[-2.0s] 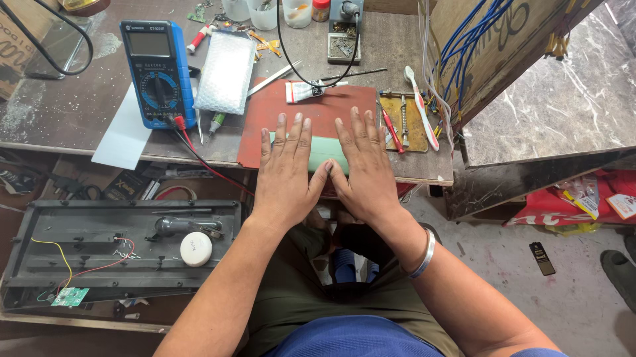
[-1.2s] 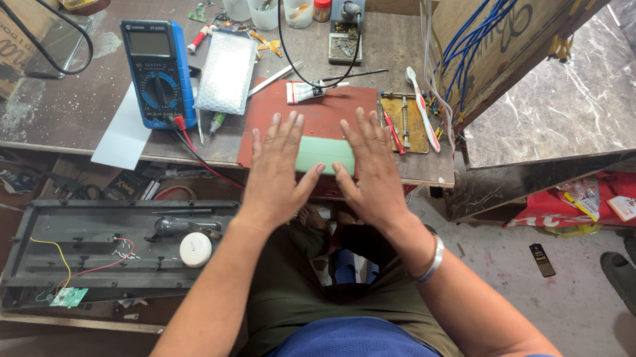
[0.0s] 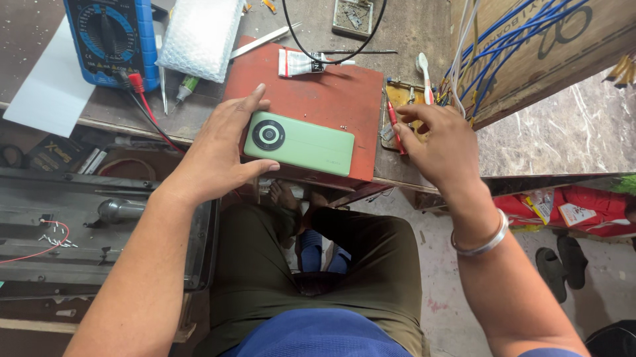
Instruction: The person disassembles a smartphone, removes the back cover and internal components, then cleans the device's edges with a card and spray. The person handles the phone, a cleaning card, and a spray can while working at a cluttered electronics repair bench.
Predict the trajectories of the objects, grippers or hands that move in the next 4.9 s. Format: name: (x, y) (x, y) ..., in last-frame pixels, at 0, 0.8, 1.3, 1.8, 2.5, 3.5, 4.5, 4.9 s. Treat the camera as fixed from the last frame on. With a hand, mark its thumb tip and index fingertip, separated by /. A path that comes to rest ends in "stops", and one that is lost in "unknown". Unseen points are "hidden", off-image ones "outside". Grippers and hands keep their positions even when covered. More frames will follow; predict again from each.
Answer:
green phone back cover: (299, 144) (299, 142) (298, 143) (298, 141) (367, 71) (377, 66) stops
left hand: (276, 171)/(260, 81) (277, 168)/(260, 81) (279, 168)/(261, 80) (279, 167)/(244, 70) (277, 168)/(239, 69) (272, 168)/(243, 72) (263, 175)/(265, 118) (267, 172)/(265, 109)
right hand: (394, 126)/(400, 112) (334, 170)/(338, 126) (321, 176)/(326, 128) (325, 164)/(327, 132) (427, 78)/(406, 93) (394, 100)/(407, 77) (338, 131)/(327, 129) (342, 119)/(336, 116)

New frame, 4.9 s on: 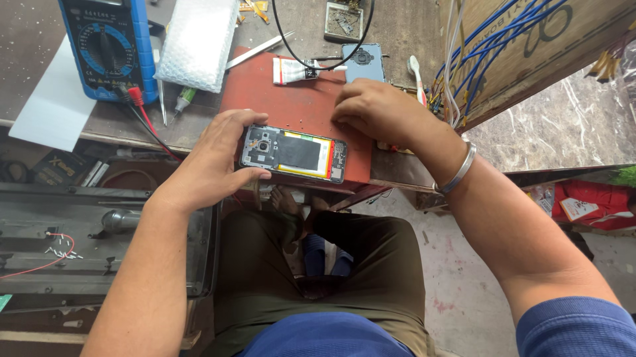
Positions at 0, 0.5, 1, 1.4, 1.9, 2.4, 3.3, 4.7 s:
right hand: (338, 123)/(333, 121) (316, 133)/(308, 127) (313, 130)/(311, 125) (323, 120)/(313, 116) (340, 118)/(330, 117) (336, 117)/(332, 115) (337, 103)/(331, 98) (347, 133)/(329, 129)

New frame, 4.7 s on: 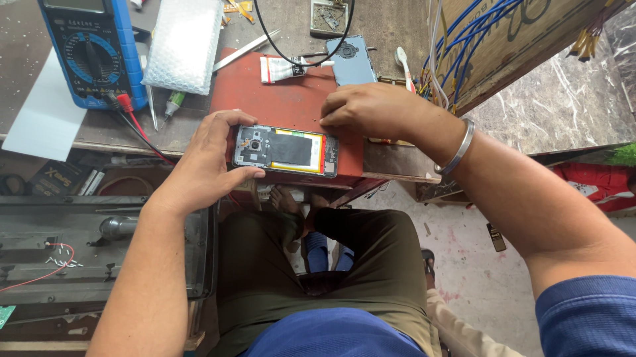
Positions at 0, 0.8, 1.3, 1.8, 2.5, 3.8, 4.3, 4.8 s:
right hand: (340, 129)/(322, 125) (333, 130)/(333, 127) (332, 122)/(332, 121) (343, 98)/(344, 84) (360, 85)/(352, 75) (323, 126)/(317, 122) (334, 117)/(324, 108) (332, 121)/(332, 115)

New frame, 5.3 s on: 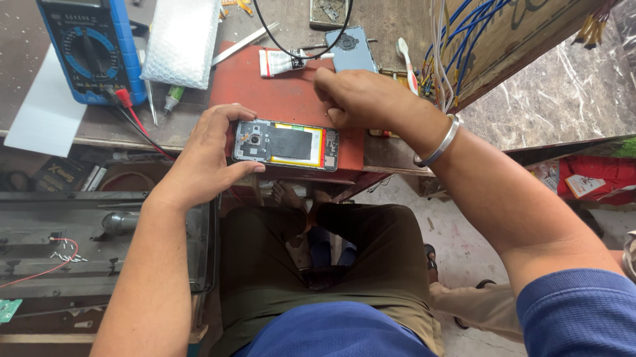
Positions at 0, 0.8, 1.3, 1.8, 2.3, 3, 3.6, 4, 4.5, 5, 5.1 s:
right hand: (334, 109)/(329, 91) (353, 86)/(348, 67) (327, 112)/(317, 102) (330, 116)/(327, 109) (337, 118)/(338, 104) (359, 76)/(358, 58) (352, 89)/(350, 77) (362, 128)/(373, 123) (374, 125)/(393, 124) (376, 135)/(384, 130) (378, 137)/(390, 132)

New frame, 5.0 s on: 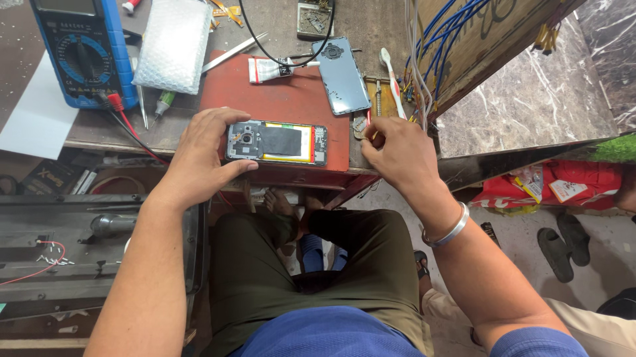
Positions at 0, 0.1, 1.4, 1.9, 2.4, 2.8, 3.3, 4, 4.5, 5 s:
smartphone body: (276, 142) (277, 142) (278, 142) (278, 142) (278, 143) (278, 143) (275, 143) (279, 142) (289, 110) (277, 122)
small black speaker module: (320, 145) (321, 145) (322, 148) (321, 149) (322, 149) (323, 145) (334, 122) (352, 84) stops
motherboard cover with black graphite sheet: (257, 140) (258, 140) (259, 140) (259, 140) (259, 140) (259, 140) (257, 140) (260, 140) (276, 101) (274, 101)
left hand: (254, 168)/(243, 117) (254, 167)/(244, 117) (256, 169)/(247, 118) (256, 169)/(247, 118) (256, 169)/(247, 119) (255, 168)/(247, 118) (251, 168)/(242, 117) (258, 168)/(247, 117) (261, 128)/(224, 80) (225, 83)/(287, 84)
right hand: (363, 140)/(371, 136) (366, 142)/(377, 138) (337, 153)/(320, 139) (336, 152)/(324, 136) (338, 149)/(328, 132) (343, 146)/(345, 129) (365, 90)/(370, 86) (312, 151)/(307, 114) (299, 147)/(323, 106) (295, 149)/(306, 114)

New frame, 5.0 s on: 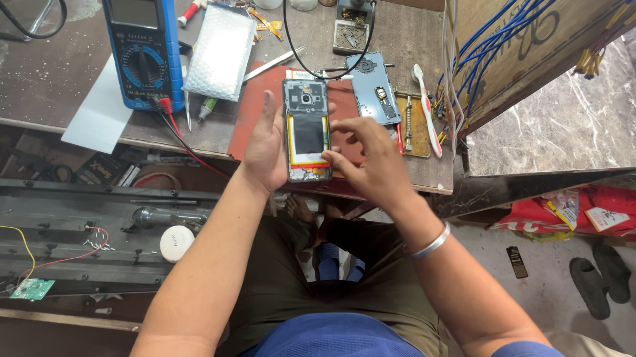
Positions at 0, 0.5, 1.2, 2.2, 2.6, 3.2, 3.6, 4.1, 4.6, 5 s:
motherboard cover with black graphite sheet: (306, 110) (312, 117) (312, 117) (313, 111) (313, 106) (337, 83) (368, 129) (346, 137) (348, 142) (348, 142)
left hand: (262, 91)/(319, 95) (264, 99)/(322, 105) (270, 103)/(320, 108) (294, 113)/(320, 110) (286, 108)/(326, 114) (278, 104)/(321, 106) (268, 104)/(313, 102) (267, 104)/(314, 103) (274, 120)/(319, 106) (276, 117)/(317, 102)
right hand: (322, 158)/(335, 124) (323, 149)/(320, 131) (323, 148)/(318, 133) (327, 139)/(324, 129) (330, 119)/(329, 108) (365, 90)/(362, 89) (388, 132)/(386, 129) (358, 151)/(360, 143) (373, 147)/(365, 127) (388, 148)/(386, 138)

